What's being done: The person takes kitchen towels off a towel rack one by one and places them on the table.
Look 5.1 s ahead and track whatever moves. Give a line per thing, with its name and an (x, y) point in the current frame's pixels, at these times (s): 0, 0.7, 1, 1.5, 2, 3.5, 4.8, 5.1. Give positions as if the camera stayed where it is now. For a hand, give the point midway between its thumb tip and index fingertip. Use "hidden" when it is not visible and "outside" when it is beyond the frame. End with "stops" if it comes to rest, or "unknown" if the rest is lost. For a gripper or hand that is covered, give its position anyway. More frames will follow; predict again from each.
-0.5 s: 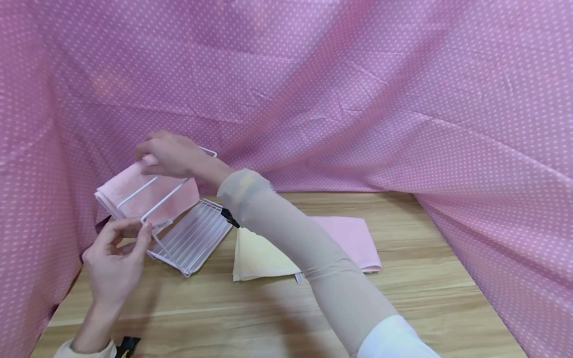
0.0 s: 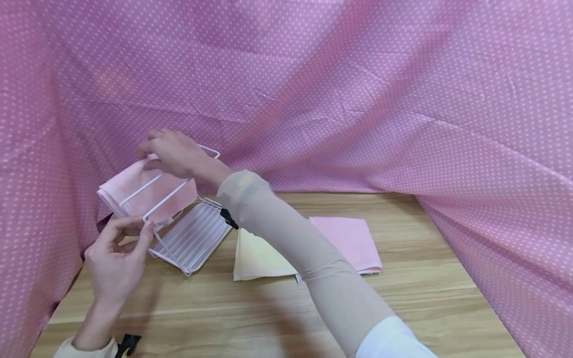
light pink folded towel with white label: (149, 190) (146, 184) (144, 181) (139, 167) (145, 151) (182, 124) (285, 165) (306, 179)
right hand: (138, 167) (140, 159) (141, 156) (142, 141) (155, 124) (191, 89) (292, 133) (313, 148)

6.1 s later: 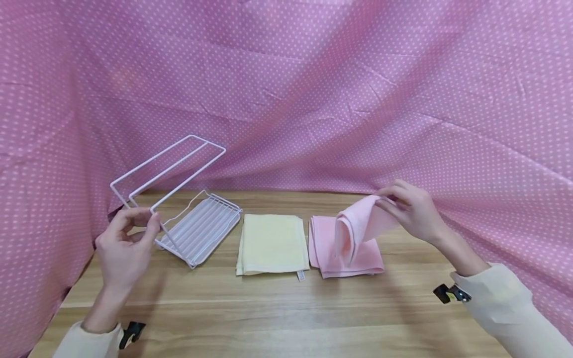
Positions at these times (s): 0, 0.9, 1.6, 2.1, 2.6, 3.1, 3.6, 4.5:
light pink folded towel with white label: (363, 225) (413, 246) (440, 268) (438, 272) (428, 260) (424, 254) (419, 250) (412, 245)
right hand: (371, 201) (420, 228) (449, 251) (443, 250) (427, 236) (417, 225) (408, 220) (399, 219)

